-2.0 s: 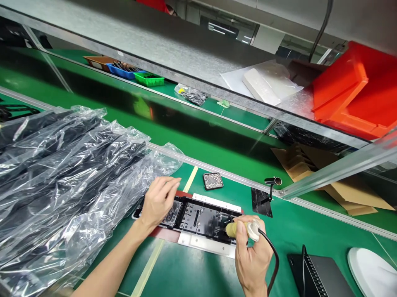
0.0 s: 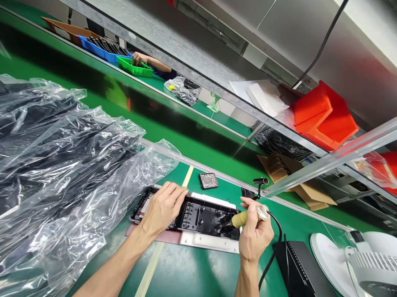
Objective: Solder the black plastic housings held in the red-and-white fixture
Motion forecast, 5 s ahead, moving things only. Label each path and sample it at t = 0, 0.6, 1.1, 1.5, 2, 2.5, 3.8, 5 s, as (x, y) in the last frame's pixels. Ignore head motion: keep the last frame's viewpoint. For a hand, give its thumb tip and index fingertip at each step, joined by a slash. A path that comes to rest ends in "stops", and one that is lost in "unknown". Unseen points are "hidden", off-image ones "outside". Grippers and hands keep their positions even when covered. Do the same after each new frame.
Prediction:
yellow-handled corded soldering iron: (242, 219) (245, 219) (243, 218) (243, 216) (241, 216) (241, 215) (243, 215) (249, 213)
left hand: (184, 194)/(187, 192) (186, 196)/(189, 194) (186, 196)/(189, 194) (186, 196)/(189, 194) (187, 196)/(189, 197) (187, 197)/(189, 197) (186, 198)/(189, 196) (251, 194)/(253, 215)
right hand: (252, 206)/(244, 204) (262, 208)/(253, 199) (260, 203)/(250, 211) (259, 200)/(252, 205) (266, 198)/(254, 213) (264, 196)/(253, 213) (264, 198)/(254, 214) (255, 199)/(243, 207)

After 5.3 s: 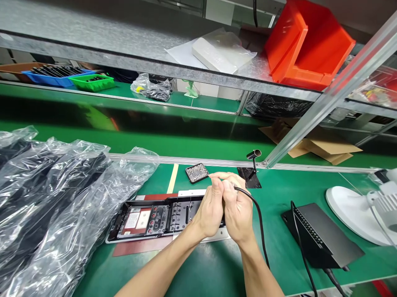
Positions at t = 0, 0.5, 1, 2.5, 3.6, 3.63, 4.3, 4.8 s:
left hand: (218, 178)/(236, 196) (217, 176)/(237, 196) (214, 178)/(227, 197) (214, 181)/(224, 200) (213, 181)/(226, 195) stops
right hand: (224, 183)/(209, 184) (222, 182)/(209, 184) (219, 183)/(208, 188) (218, 184)/(210, 192) (218, 185)/(215, 196) stops

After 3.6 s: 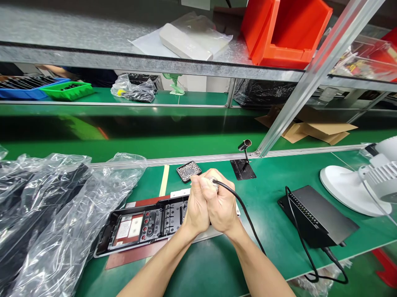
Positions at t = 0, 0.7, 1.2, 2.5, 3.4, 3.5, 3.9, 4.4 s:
yellow-handled corded soldering iron: (208, 192) (208, 192) (209, 191) (199, 204) (198, 206) (198, 206) (196, 208) (200, 207)
left hand: (196, 177)/(214, 191) (197, 176)/(215, 191) (197, 177)/(216, 191) (164, 184)/(179, 187) (170, 201)/(169, 200) stops
right hand: (202, 181)/(201, 193) (202, 180)/(201, 193) (202, 181)/(202, 194) (207, 179)/(204, 197) (214, 181)/(205, 198) (216, 181)/(206, 198) (214, 184)/(205, 201) (219, 185)/(209, 201)

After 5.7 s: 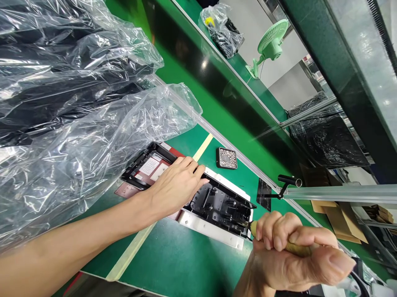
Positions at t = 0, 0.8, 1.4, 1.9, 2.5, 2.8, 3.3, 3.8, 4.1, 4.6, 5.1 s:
right hand: (350, 259)/(295, 246) (353, 264)/(294, 248) (354, 262)/(294, 249) (348, 257)/(294, 248) (352, 260)/(294, 246) (344, 255)/(294, 248) (341, 252)/(293, 248) (349, 257)/(294, 248) (345, 256)/(295, 247) (336, 249)/(295, 248) (332, 245)/(296, 247)

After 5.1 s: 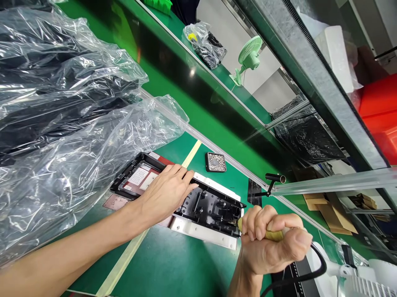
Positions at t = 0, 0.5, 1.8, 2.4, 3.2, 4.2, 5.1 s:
yellow-handled corded soldering iron: (251, 227) (252, 227) (263, 227) (253, 224) (250, 221) (249, 220) (259, 225)
right hand: (299, 227)/(272, 233) (298, 225)/(272, 233) (319, 226)/(290, 237) (312, 224)/(276, 232) (305, 218)/(273, 226) (304, 219)/(273, 227) (301, 225)/(276, 236)

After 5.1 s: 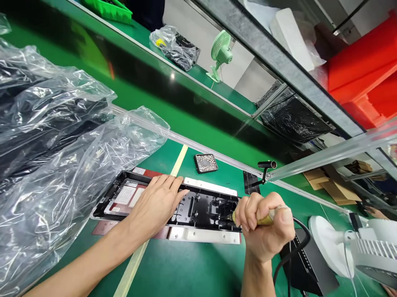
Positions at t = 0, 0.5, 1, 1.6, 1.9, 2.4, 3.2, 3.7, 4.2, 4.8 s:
yellow-handled corded soldering iron: (246, 217) (248, 221) (263, 215) (250, 202) (247, 199) (243, 197) (260, 194) stops
right hand: (282, 207)/(263, 223) (293, 224)/(268, 236) (328, 210)/(294, 226) (292, 185)/(274, 205) (287, 181)/(268, 201) (273, 176)/(260, 194) (268, 173)/(262, 191) (265, 174)/(261, 191) (269, 175)/(260, 191) (280, 177)/(259, 190)

